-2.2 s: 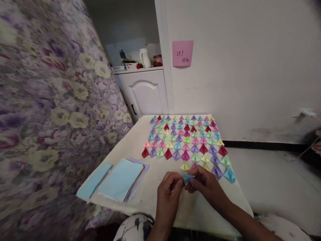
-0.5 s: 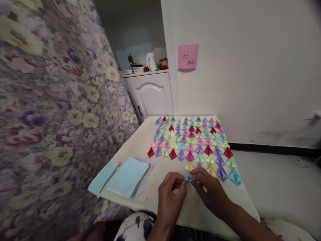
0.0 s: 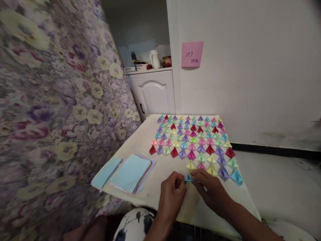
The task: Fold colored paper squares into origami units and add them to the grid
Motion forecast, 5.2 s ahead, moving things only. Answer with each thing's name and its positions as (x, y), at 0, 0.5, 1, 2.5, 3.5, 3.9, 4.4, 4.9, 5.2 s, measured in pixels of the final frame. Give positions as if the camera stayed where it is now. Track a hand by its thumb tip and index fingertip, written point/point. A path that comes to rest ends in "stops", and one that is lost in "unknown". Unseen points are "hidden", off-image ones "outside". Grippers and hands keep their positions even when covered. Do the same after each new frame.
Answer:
left hand: (184, 181)/(184, 186) (180, 182)/(180, 185) (180, 185)/(182, 183) (185, 184)/(183, 176) (182, 182)/(184, 175) (182, 179)/(183, 178) (185, 182)/(189, 181) (183, 183)/(187, 185) (185, 184)/(190, 186)
right hand: (196, 182)/(190, 182) (196, 183)/(189, 182) (194, 184)/(189, 185) (195, 186)/(189, 186) (194, 181)/(192, 183) (193, 182)/(192, 184) (194, 181)/(192, 183) (198, 181)/(190, 175) (193, 183)/(189, 183)

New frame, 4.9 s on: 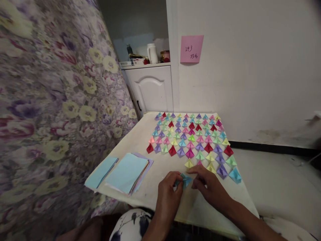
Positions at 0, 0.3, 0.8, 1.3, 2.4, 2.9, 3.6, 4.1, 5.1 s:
light blue origami unit: (186, 180) (186, 182) (188, 183) (186, 181) (192, 182) (191, 187) (190, 193) (187, 195) (184, 192)
left hand: (181, 183)/(185, 185) (183, 184)/(189, 186) (183, 185)/(188, 187) (181, 184)/(186, 185) (188, 185)/(193, 187) (188, 194)/(194, 196) (186, 197)/(192, 195) (183, 195)/(185, 185) (183, 197)/(188, 189)
right hand: (197, 181)/(189, 175) (191, 183)/(188, 183) (195, 182)/(192, 184) (196, 181)/(192, 183) (199, 182)/(196, 184) (198, 193)/(194, 191) (196, 192)/(193, 193) (191, 188)/(190, 192) (188, 190)/(188, 192)

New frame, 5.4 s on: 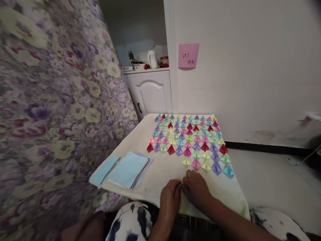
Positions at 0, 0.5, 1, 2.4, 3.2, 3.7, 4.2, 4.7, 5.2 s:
left hand: (180, 187)/(184, 184) (177, 186)/(183, 183) (172, 177)/(180, 175) (175, 176)/(181, 176) (180, 178)/(183, 176) (179, 177)/(185, 176) (184, 186)/(185, 182) (183, 182)/(186, 190) (187, 184)/(189, 177)

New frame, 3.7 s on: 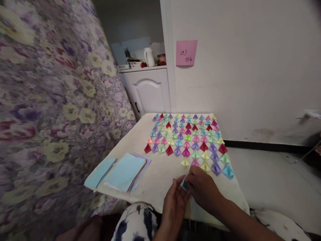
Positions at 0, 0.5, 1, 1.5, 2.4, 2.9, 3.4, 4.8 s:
light blue origami unit: (184, 185) (182, 188) (183, 186) (185, 184) (188, 187) (187, 187) (189, 190) (176, 160)
left hand: (178, 180)/(184, 178) (183, 188)/(184, 184) (182, 185)/(185, 192) (186, 186)/(188, 179) (180, 183)/(179, 178) (179, 185)/(180, 178) (184, 192)/(190, 186) (173, 161)/(174, 163)
right hand: (190, 184)/(189, 187) (189, 188)/(189, 189) (189, 186)/(189, 189) (190, 185)/(190, 185) (192, 177)/(192, 180) (196, 184)/(191, 184) (202, 184)/(195, 181) (197, 185)/(193, 184)

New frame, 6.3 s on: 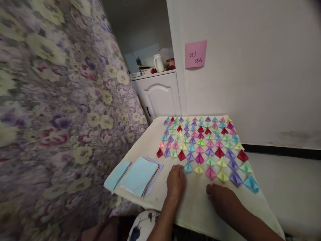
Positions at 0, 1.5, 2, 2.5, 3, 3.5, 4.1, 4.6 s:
light blue paper square: (140, 176) (140, 176) (140, 176) (140, 176) (136, 176) (132, 176) (191, 206) (206, 191)
left hand: (179, 170)/(183, 169) (147, 187)/(145, 182) (146, 187)/(144, 183) (143, 186)/(143, 183) (143, 187)/(142, 184) (134, 184)/(137, 183) (190, 233)/(196, 229) (172, 201)/(179, 194)
right hand: (212, 195)/(208, 196) (211, 194)/(211, 196) (211, 195)/(210, 196) (209, 195)/(208, 197) (208, 196)/(208, 198) (208, 196)/(207, 198) (203, 175)/(192, 188) (214, 189)/(205, 182)

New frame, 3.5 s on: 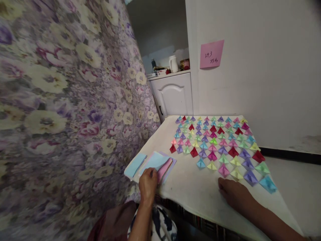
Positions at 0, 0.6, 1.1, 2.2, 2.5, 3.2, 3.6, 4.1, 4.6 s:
light blue paper square: (156, 162) (214, 187) (227, 175) (221, 175) (220, 176) (222, 175) (220, 174) (221, 172) (218, 177)
left hand: (155, 170)/(157, 170) (211, 213)/(217, 211) (193, 186)/(199, 181) (209, 182)/(203, 172) (210, 183)/(203, 170) (208, 180)/(203, 172) (210, 183)/(205, 173) (206, 179)/(207, 180) (196, 172)/(193, 171)
right hand: (224, 189)/(223, 191) (223, 167)/(211, 178) (235, 177)/(225, 173) (231, 180)/(231, 179) (233, 178)/(232, 157) (241, 169)/(234, 158) (232, 182)/(225, 173) (232, 178)/(229, 177) (234, 176)/(233, 180)

